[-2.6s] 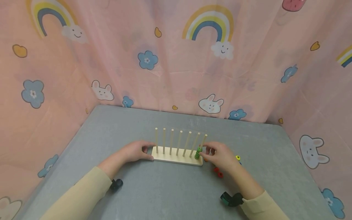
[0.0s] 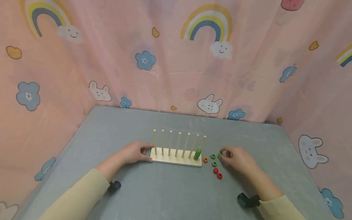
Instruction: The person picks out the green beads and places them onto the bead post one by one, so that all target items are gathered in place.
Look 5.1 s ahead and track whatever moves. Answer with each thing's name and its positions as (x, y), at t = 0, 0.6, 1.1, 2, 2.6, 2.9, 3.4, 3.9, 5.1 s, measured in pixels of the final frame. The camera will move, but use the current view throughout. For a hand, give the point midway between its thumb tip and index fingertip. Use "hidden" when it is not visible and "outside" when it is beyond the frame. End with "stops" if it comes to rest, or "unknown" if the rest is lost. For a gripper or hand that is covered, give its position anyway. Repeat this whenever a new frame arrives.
green bead: (221, 154) (216, 144) (211, 134) (205, 137) (203, 142) (200, 147) stops
right hand: (224, 155) (221, 146) (216, 136) (210, 138) (207, 144) (205, 149) (204, 149) (214, 150) (216, 156)

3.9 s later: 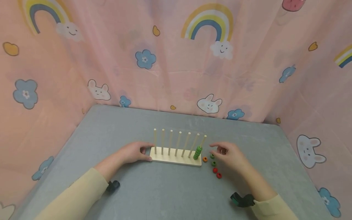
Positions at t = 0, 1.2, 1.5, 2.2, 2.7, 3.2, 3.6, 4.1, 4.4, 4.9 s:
green bead: (212, 156) (212, 155) (212, 156) (215, 146) (214, 136) (210, 135) (206, 136) (204, 140) (201, 146) (201, 147)
right hand: (214, 149) (216, 156) (216, 156) (219, 147) (219, 138) (215, 136) (211, 137) (209, 141) (206, 147) (211, 150)

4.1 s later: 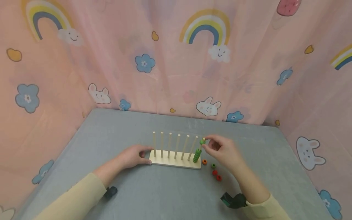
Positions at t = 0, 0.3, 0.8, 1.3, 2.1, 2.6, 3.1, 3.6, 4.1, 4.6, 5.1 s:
green bead: (203, 142) (200, 148) stops
green bead: (213, 166) (213, 166) (213, 166) (213, 166) (214, 165) (216, 157) (214, 145) (210, 139) (206, 138) (204, 140) (203, 143)
right hand: (207, 144) (205, 149) (210, 153) (218, 164) (217, 166) (220, 157) (217, 145) (212, 139) (208, 139) (207, 141) (206, 144)

